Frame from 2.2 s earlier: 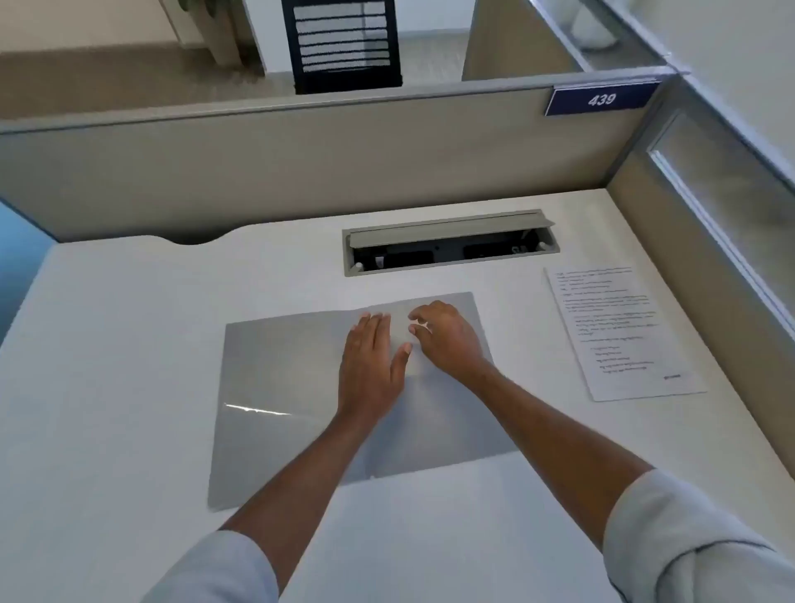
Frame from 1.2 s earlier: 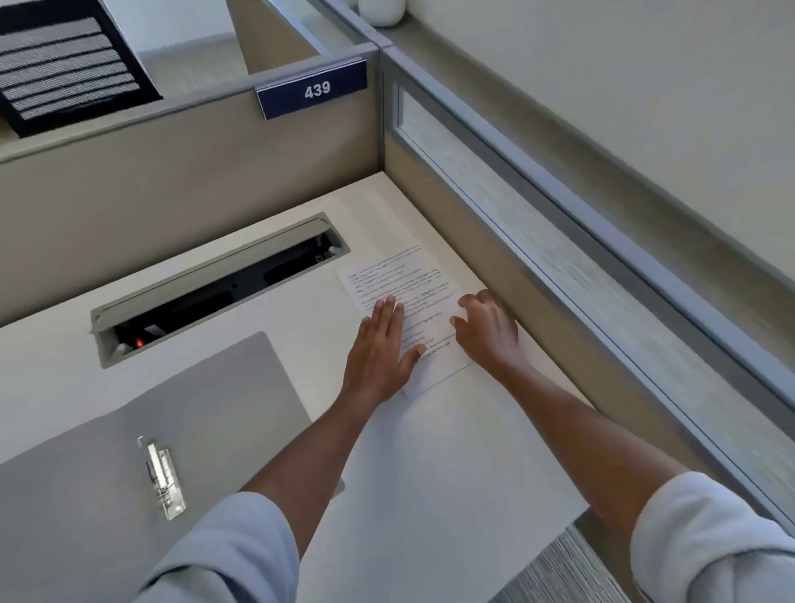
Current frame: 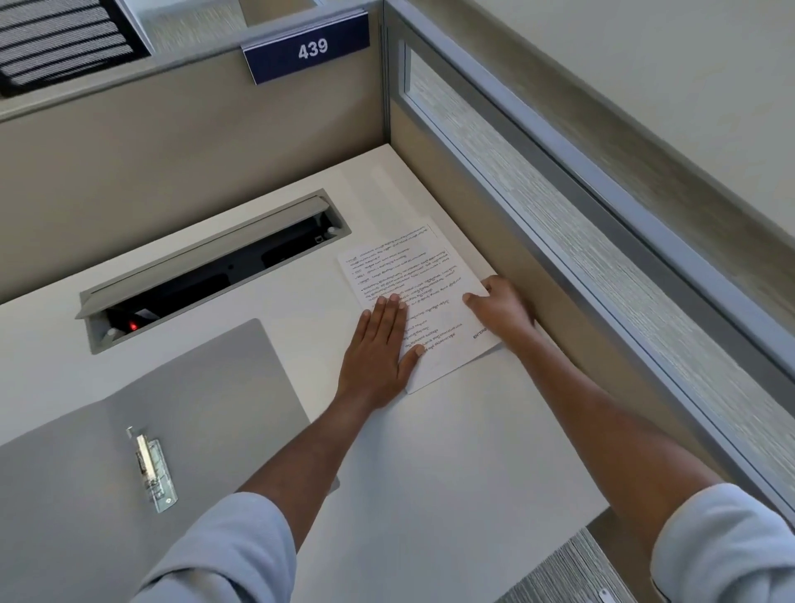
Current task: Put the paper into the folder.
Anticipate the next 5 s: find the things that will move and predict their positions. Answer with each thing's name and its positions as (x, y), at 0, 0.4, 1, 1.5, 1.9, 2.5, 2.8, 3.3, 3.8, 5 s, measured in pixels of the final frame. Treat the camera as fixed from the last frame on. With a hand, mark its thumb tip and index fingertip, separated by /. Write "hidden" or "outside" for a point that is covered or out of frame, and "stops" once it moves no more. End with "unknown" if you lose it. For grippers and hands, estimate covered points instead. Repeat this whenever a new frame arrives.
stack of handwritten white paper: (420, 301) (421, 296) (351, 316) (254, 376) (217, 417) (210, 431) (205, 440) (215, 441) (197, 450) (214, 442)
left hand: (417, 345)/(397, 304) (392, 334)/(358, 301) (313, 354)/(309, 337) (211, 413)/(204, 392) (153, 463)/(160, 456) (156, 528)/(171, 531) (138, 538)/(159, 536) (134, 538)/(152, 534) (65, 449)/(94, 427) (116, 415)/(120, 390)
right hand: (466, 296)/(475, 300) (474, 302)/(475, 299) (415, 325)/(416, 324) (315, 358)/(317, 348) (266, 390)/(270, 370) (258, 404)/(258, 383) (251, 409)/(251, 388) (243, 408)/(265, 388) (289, 502)/(272, 436) (315, 499)/(290, 445)

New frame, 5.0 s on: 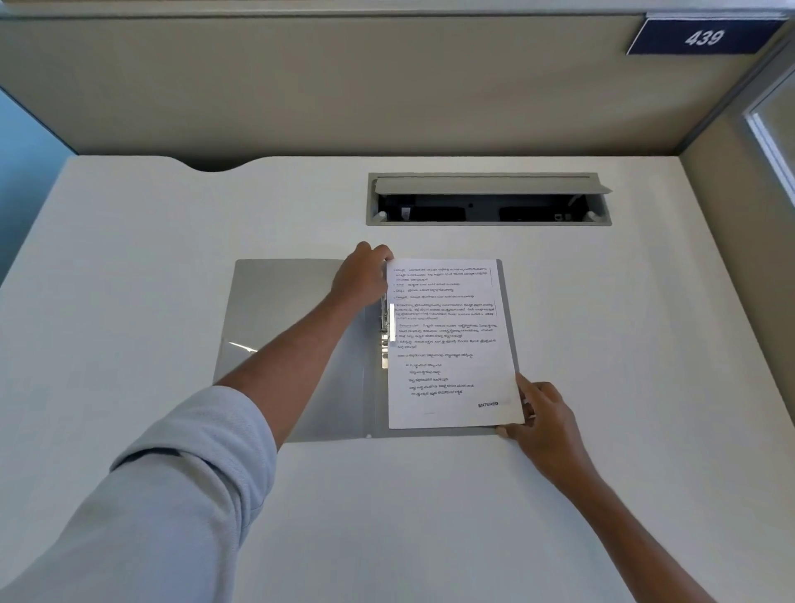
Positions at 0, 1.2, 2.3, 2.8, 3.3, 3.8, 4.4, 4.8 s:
left hand: (379, 279)/(386, 262) (376, 285)/(386, 263) (374, 288)/(388, 261) (372, 287)/(387, 260) (372, 289)/(386, 261) (374, 287)/(386, 263) (380, 286)/(380, 288) (377, 307)/(382, 305)
right hand: (502, 431)/(503, 377) (499, 436)/(502, 388) (509, 434)/(507, 398) (480, 440)/(512, 392) (493, 436)/(513, 396) (493, 435)/(513, 395) (484, 430)/(511, 390) (449, 383)/(461, 354)

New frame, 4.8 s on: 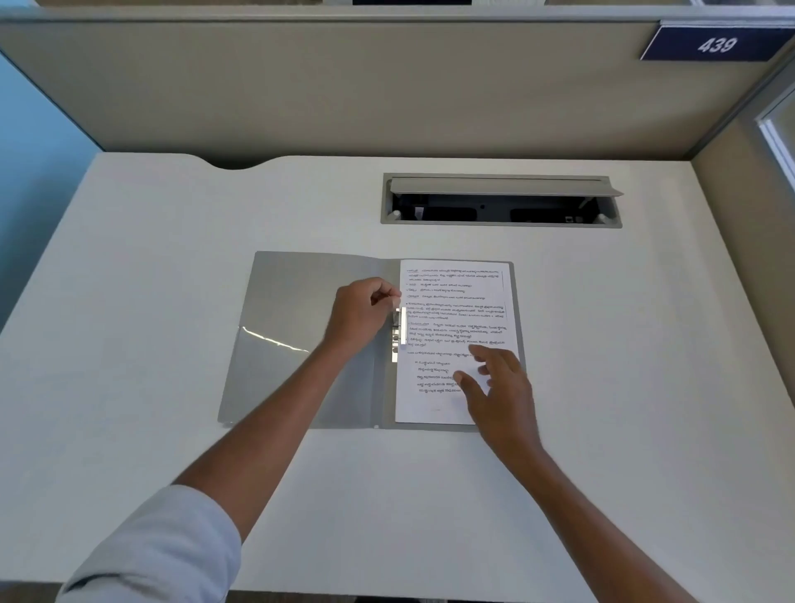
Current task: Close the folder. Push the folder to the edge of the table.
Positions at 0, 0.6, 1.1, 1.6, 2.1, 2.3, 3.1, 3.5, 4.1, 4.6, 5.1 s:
grey plastic clip folder: (379, 342) (379, 342) (383, 341) (384, 341) (378, 340) (388, 340) (468, 337) (458, 341) (459, 340) (438, 327) (358, 277)
left hand: (392, 302)/(396, 300) (363, 348)/(364, 327) (261, 354)/(248, 336) (252, 342)/(234, 323) (225, 288)/(249, 287) (280, 280)/(318, 270) (427, 382)/(430, 358) (427, 390)/(428, 364) (425, 364)/(410, 362) (397, 360)/(387, 347) (293, 307)/(288, 298)
right hand: (461, 376)/(473, 349) (387, 315)/(398, 323) (378, 351)/(405, 323) (377, 360)/(404, 322) (393, 337)/(412, 316) (407, 313)/(412, 305) (528, 354)/(542, 331) (470, 381)/(494, 337) (470, 382)/(495, 340) (470, 361)/(506, 326) (410, 305)/(413, 302)

